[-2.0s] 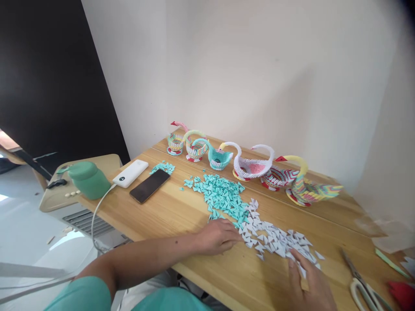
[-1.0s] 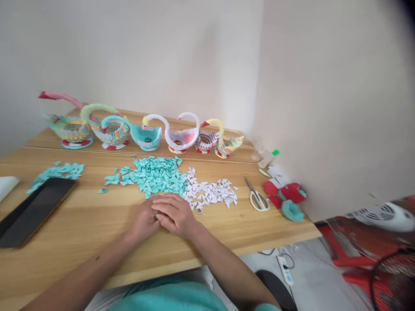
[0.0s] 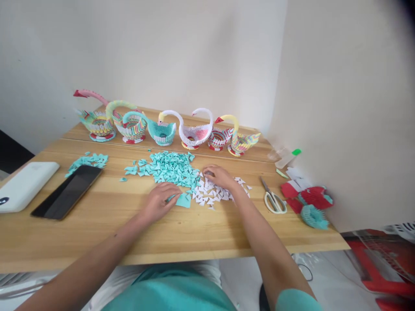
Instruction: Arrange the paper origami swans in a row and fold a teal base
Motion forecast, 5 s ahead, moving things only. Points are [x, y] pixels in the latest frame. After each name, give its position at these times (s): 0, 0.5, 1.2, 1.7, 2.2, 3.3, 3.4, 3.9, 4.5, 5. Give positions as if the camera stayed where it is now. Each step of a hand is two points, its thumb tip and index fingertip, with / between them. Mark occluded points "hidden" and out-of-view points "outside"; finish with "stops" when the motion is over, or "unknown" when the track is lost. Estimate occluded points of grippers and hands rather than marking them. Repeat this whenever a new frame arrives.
left hand: [177, 194]/[181, 195] [191, 177]/[199, 180] [194, 177]/[197, 178] [192, 178]/[196, 179] [178, 191]/[179, 192] [161, 194]/[163, 194] [161, 192]/[165, 189] [165, 191]/[168, 181] [150, 186]/[155, 176] [161, 204]/[171, 203]
right hand: [206, 175]/[202, 175] [202, 174]/[196, 176] [211, 177]/[205, 180] [212, 180]/[205, 186] [206, 184]/[198, 191] [182, 202]/[181, 193] [182, 202]/[182, 195] [190, 207]/[182, 205] [187, 200]/[186, 197] [183, 201]/[183, 191]

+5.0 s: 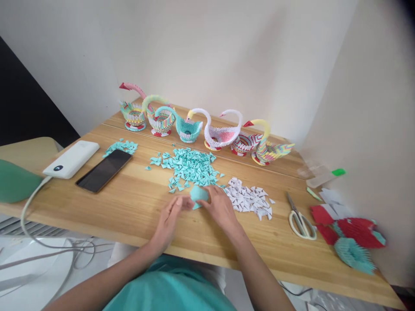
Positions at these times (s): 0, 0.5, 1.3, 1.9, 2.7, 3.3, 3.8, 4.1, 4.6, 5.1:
stack of teal paper rectangles: [200, 195] [197, 205] [196, 208] [194, 200] stops
black smartphone: [104, 170] [104, 170] [104, 170] [104, 170] [104, 170] [104, 170] [113, 165] [111, 168] [78, 188] [74, 192]
small bunch of teal folded pieces: [122, 147] [122, 147] [122, 147] [122, 147] [122, 147] [122, 147] [122, 147] [122, 147] [122, 147] [110, 151]
left hand: [183, 198]/[190, 200] [202, 224]/[195, 235] [183, 192]/[186, 184] [148, 162]/[141, 153] [171, 139]/[173, 136] [189, 145]/[193, 149] [120, 169]/[113, 155] [113, 176]/[102, 159] [78, 198]/[46, 184] [72, 200]/[44, 192]
right hand: [200, 200]/[201, 190] [196, 208]/[197, 199] [200, 209]/[192, 192] [196, 202]/[190, 192] [205, 195]/[199, 194] [205, 196]/[198, 195] [204, 199]/[197, 197] [175, 178]/[168, 168] [124, 161]/[127, 133] [99, 161]/[103, 144]

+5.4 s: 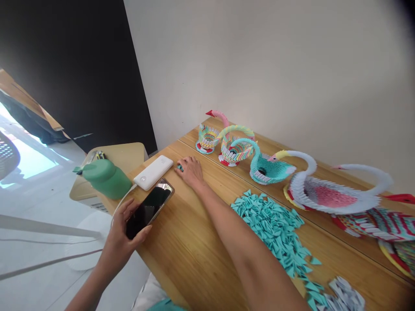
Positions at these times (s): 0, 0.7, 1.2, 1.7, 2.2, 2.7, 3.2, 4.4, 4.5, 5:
black smartphone: [149, 209] [181, 204] [180, 205] [180, 205] [180, 205] [180, 205] [180, 205] [198, 197] [199, 196] [201, 196]
small bunch of teal folded pieces: [181, 168] [209, 163] [232, 168] [227, 169] [218, 167] [204, 162] [192, 168] [185, 171] stops
left hand: [148, 222]/[133, 201] [174, 217]/[172, 195] [194, 180]/[197, 168] [200, 174]/[204, 175] [200, 167]/[202, 167] [202, 161]/[202, 161] [186, 164]/[189, 159] [196, 209]/[197, 189] [197, 207]/[198, 187] [199, 202]/[200, 182]
right hand: [175, 168]/[178, 164] [204, 147]/[206, 155] [235, 151]/[236, 159] [230, 156]/[231, 162] [221, 156]/[221, 162] [209, 150]/[208, 158] [204, 149]/[199, 148] [190, 167]/[188, 166] [196, 164]/[190, 161] [353, 293]/[338, 256]

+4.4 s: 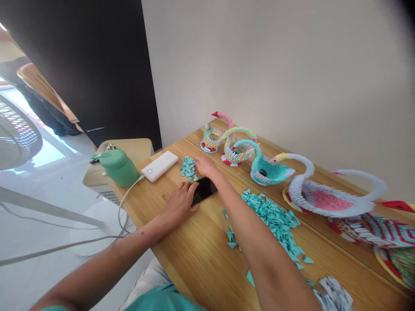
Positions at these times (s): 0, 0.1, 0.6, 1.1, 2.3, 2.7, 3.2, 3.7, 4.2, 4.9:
left hand: [197, 203]/[200, 185] [198, 201]/[201, 183] [201, 197]/[203, 178] [202, 198]/[201, 179] [194, 205]/[194, 192] [204, 168]/[203, 158] [184, 173]/[191, 170] [186, 174]/[189, 174] stops
right hand: [194, 164]/[192, 162] [201, 161]/[194, 157] [335, 280]/[325, 250] outside/[386, 297] outside/[362, 295] outside/[362, 295] outside/[356, 296] outside/[357, 294] outside/[354, 293] outside/[352, 294]

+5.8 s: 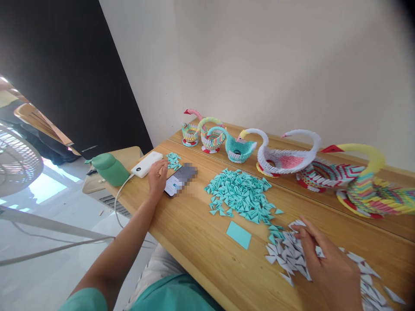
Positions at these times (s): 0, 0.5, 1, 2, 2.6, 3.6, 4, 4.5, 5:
stack of teal paper rectangles: [239, 235] [239, 235] [239, 235] [236, 235] [235, 246] stops
large pile of teal folded pieces: [239, 194] [239, 194] [239, 194] [245, 196] [247, 198] [253, 207] [245, 205] stops
left hand: [167, 163]/[170, 165] [183, 184]/[179, 167] [184, 182]/[179, 166] [223, 213]/[224, 181] [229, 170]/[225, 160] [239, 199]/[241, 180] [226, 211]/[230, 186] [227, 215]/[231, 189] [227, 210]/[230, 189]
right hand: [303, 233]/[300, 216] [304, 233]/[301, 213] [307, 233]/[299, 217] [240, 248]/[235, 232] [282, 200]/[275, 186] [297, 241]/[291, 220] [286, 243]/[283, 229] [266, 230]/[269, 219] [289, 236]/[282, 232]

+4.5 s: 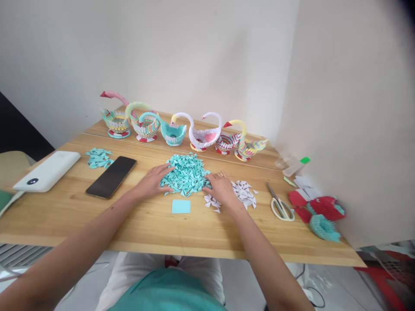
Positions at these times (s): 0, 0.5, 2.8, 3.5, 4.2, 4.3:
right hand: [204, 188]/[204, 179] [215, 184]/[212, 184] [217, 183]/[211, 180] [213, 186]/[211, 188] [216, 184]/[214, 189] [215, 184]/[212, 188]

